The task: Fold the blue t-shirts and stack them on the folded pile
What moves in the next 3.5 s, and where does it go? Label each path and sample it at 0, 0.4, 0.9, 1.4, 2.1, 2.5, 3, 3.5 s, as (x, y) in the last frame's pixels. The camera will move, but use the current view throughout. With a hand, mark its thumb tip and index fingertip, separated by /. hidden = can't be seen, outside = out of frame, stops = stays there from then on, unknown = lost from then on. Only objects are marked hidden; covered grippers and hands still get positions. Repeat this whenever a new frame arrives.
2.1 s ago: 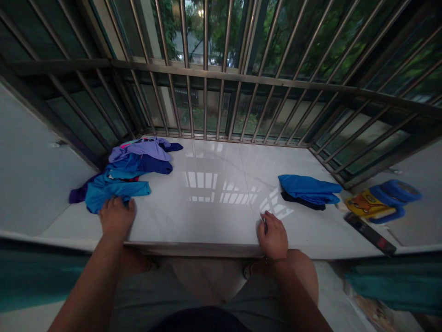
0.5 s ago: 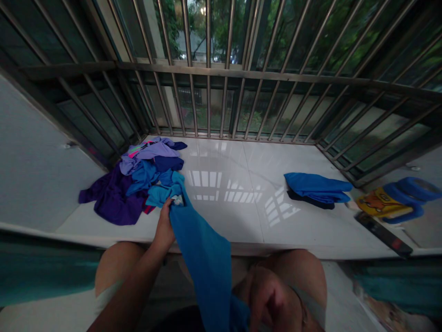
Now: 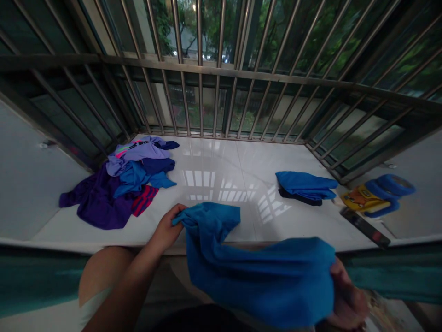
turquoise blue t-shirt with white print: (259, 272) (223, 235) (225, 247) (219, 255) (205, 283) (199, 318) (223, 286) (237, 296)
left hand: (188, 218)/(190, 215) (180, 250)/(186, 241) (210, 266)/(204, 266) (194, 294)/(196, 261) (183, 228)/(179, 230) (210, 313)/(216, 315) (203, 257)/(216, 268) (226, 292)/(230, 275)
right hand: (326, 275)/(299, 233) (283, 236)/(288, 211) (224, 288)/(217, 268) (241, 265)/(247, 278) outside/(223, 304) (201, 328)/(196, 318) (246, 262)/(238, 265) (256, 331)/(232, 324)

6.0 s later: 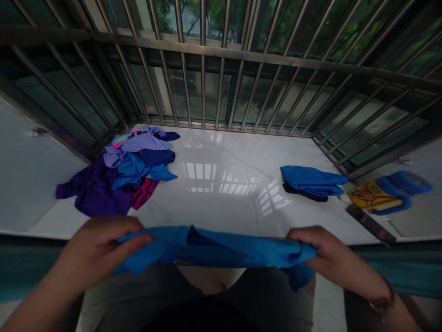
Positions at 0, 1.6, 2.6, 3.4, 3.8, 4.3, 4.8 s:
turquoise blue t-shirt with white print: (214, 249) (222, 213) (228, 202) (220, 202) stops
left hand: (154, 222)/(151, 222) (169, 293)/(183, 262) (209, 202)/(210, 189) (208, 202)/(209, 190) stops
right hand: (284, 236)/(288, 242) (235, 290)/(228, 276) (278, 193)/(291, 195) (251, 209)/(252, 196) (258, 209)/(259, 198) stops

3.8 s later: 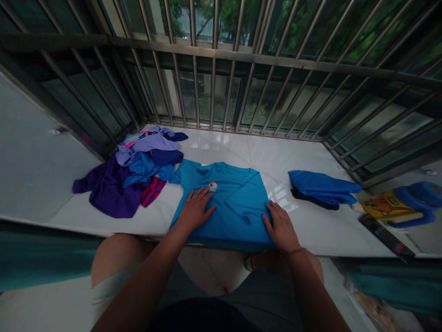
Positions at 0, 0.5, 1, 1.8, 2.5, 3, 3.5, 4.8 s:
left hand: (213, 206)/(213, 194) (212, 205)/(213, 195) (211, 205)/(212, 196) (211, 205)/(212, 196) (211, 205)/(212, 196) (211, 205)/(212, 196) (211, 205)/(212, 196) (173, 172)/(162, 171)

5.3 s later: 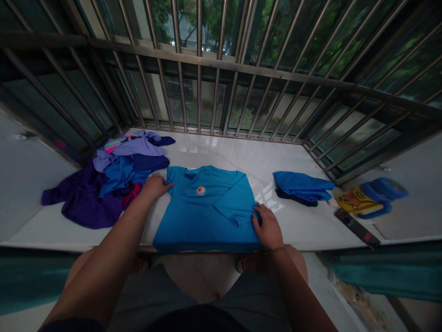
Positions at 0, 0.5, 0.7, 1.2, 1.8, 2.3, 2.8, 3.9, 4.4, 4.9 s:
left hand: (173, 184)/(165, 187) (193, 219)/(198, 201) (182, 210)/(187, 201) (177, 203)/(182, 201) (171, 201)/(178, 199) (174, 198)/(177, 199) (179, 199)/(180, 196) (210, 184)/(214, 175) (222, 175)/(222, 173) (237, 179)/(238, 175)
right hand: (253, 215)/(251, 208) (253, 214)/(251, 208) (253, 214)/(251, 208) (253, 214)/(252, 208) (253, 215)/(252, 207) (252, 215)/(252, 208) (253, 215)/(252, 208) (253, 214)/(252, 207) (238, 223)/(236, 220) (253, 239)/(247, 236)

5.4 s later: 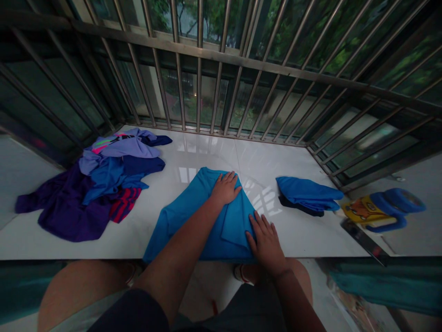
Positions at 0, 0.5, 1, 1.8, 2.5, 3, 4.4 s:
turquoise blue t-shirt with white print: (213, 219) (213, 219) (211, 218) (214, 218) (211, 230) (214, 223) (215, 234)
left hand: (240, 188)/(238, 176) (241, 186)/(239, 177) (204, 172)/(199, 170) (194, 178)/(192, 177) (185, 191)/(187, 189) (189, 182)/(186, 181) (164, 241)/(171, 235)
right hand: (248, 232)/(249, 216) (249, 227)/(249, 212) (246, 216)/(248, 208) (252, 185)/(251, 184) (243, 209)/(244, 199) (244, 186)/(243, 185) (253, 249)/(247, 247)

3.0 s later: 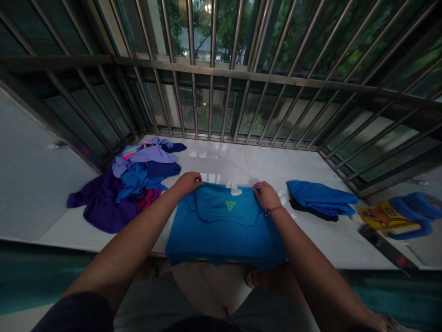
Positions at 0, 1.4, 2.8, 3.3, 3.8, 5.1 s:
turquoise blue t-shirt with white print: (226, 223) (227, 233) (229, 242) (233, 225) (230, 212) (234, 214)
left hand: (202, 184)/(200, 184) (182, 237)/(187, 232) (179, 265)/(177, 274) (176, 223)/(189, 218) (196, 211)/(198, 204) (193, 230)/(194, 229)
right hand: (254, 188)/(253, 188) (264, 249)/(258, 247) (271, 266)/(271, 274) (293, 242)/(281, 238) (269, 229)/(269, 223) (273, 233)/(269, 222)

